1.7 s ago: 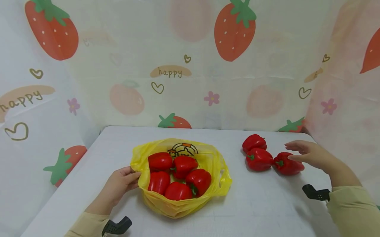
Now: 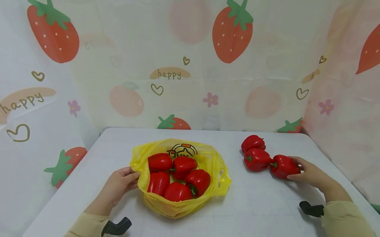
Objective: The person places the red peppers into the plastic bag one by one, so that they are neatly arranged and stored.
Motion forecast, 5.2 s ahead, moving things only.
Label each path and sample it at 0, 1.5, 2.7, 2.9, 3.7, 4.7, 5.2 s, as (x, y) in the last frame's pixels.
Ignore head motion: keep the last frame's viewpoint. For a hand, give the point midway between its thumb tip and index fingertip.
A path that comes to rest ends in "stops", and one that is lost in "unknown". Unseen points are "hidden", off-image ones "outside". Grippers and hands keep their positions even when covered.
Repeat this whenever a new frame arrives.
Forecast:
red bell pepper: (284, 167) (267, 149) (207, 150) (202, 151) (185, 154) (175, 154) (175, 154)
right hand: (277, 164) (262, 146) (207, 145) (202, 146) (186, 151) (177, 150) (180, 149)

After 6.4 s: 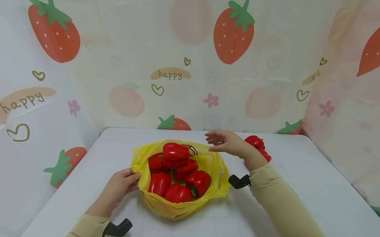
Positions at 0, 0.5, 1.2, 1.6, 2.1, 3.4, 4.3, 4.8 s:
red bell pepper: (265, 156) (265, 156) (265, 156) (265, 156) (256, 160) (257, 164) (256, 163) (254, 161)
right hand: (203, 142) (226, 140) (248, 144) (250, 147) (250, 150) (251, 158) (251, 156) (251, 155)

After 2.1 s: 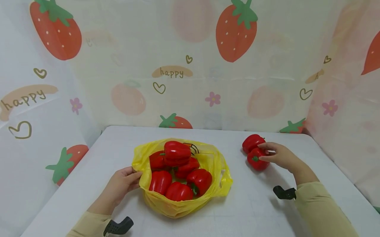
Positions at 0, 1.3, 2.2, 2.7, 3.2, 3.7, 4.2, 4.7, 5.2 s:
red bell pepper: (258, 159) (260, 163) (258, 162) (257, 160) (249, 155) (233, 151) (210, 156) (195, 162) (191, 166)
right hand: (251, 150) (253, 157) (253, 155) (253, 154) (245, 149) (231, 146) (209, 150) (195, 154) (189, 159)

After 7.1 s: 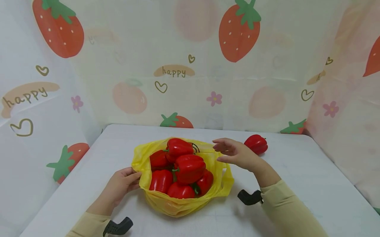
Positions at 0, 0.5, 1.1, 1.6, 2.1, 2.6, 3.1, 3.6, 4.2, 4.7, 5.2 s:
red bell pepper: (256, 144) (256, 144) (256, 144) (256, 144) (256, 144) (254, 143) (254, 142) (254, 142) (245, 142) stops
right hand: (211, 149) (229, 145) (242, 144) (244, 144) (246, 146) (250, 142) (254, 142) (255, 141) (250, 140) (245, 141) (243, 143)

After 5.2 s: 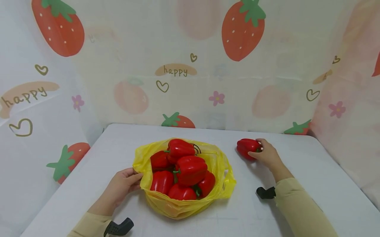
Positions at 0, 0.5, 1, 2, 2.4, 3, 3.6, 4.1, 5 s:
red bell pepper: (249, 149) (241, 142) (230, 137) (192, 138) (175, 145) (160, 152) (159, 162) (159, 165) (161, 165)
right hand: (246, 144) (239, 138) (229, 133) (195, 135) (179, 140) (164, 147) (161, 157) (161, 160) (175, 149)

